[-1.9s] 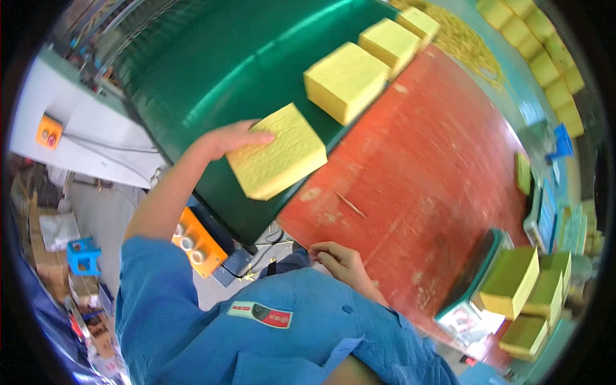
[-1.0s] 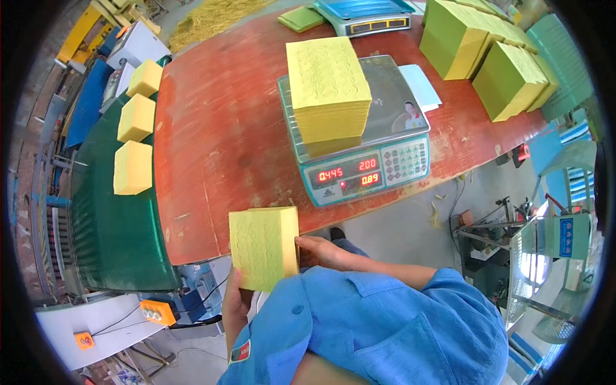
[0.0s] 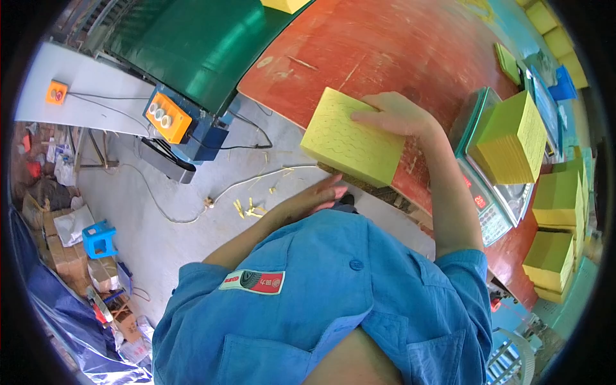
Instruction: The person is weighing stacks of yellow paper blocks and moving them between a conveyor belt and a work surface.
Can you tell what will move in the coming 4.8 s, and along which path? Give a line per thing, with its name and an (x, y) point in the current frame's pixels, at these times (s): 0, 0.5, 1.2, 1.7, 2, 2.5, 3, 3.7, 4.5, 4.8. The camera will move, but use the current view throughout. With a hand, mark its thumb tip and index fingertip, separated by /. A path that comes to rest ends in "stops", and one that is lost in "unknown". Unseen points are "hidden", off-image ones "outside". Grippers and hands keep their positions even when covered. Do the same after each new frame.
thick yellow paper block: (353, 138) (350, 144) (528, 117) (545, 115) (544, 124) (539, 120) (532, 111) (547, 129) stops
left hand: (332, 176)/(339, 177) (332, 140)/(317, 120) (544, 98)/(529, 98) (563, 97)/(540, 99) (568, 112)/(542, 103) (549, 91)/(534, 90) (533, 102)/(532, 97) unknown
right hand: (359, 120)/(362, 110) (368, 147)/(380, 141) (540, 160)/(529, 141) (551, 139)/(540, 133) (548, 145)/(537, 140) (544, 146)/(533, 138) (553, 129)/(530, 112) (518, 356)/(532, 350) outside outside

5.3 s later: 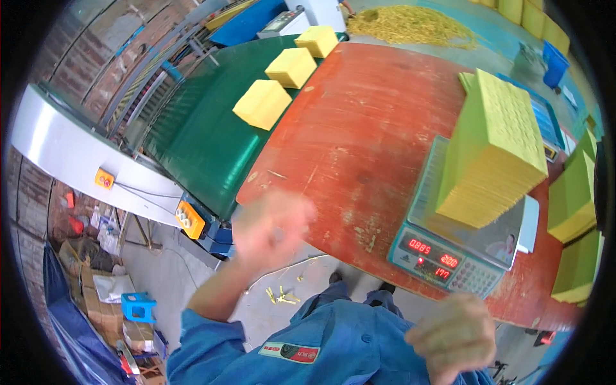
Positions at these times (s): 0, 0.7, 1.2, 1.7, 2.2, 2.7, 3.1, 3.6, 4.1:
thin sheaf of yellow paper: hidden (255, 101) (251, 102) (292, 206) (347, 220) (442, 177) (502, 94) (495, 108) (493, 109)
left hand: (283, 227)/(286, 225) (245, 124)/(247, 114) (239, 117)/(240, 114) (256, 231)/(263, 226) (287, 219)/(298, 210) (391, 139)/(389, 143) (472, 46)/(470, 46) (471, 65)/(467, 66) (468, 67)/(464, 69)
right hand: (429, 378)/(430, 358) (285, 209)/(291, 209) (273, 197)/(276, 199) (331, 188)/(313, 182) (377, 231)/(378, 212) (499, 230)/(499, 209) (549, 130)/(539, 137) (536, 140)/(534, 159) (530, 149)/(531, 169)

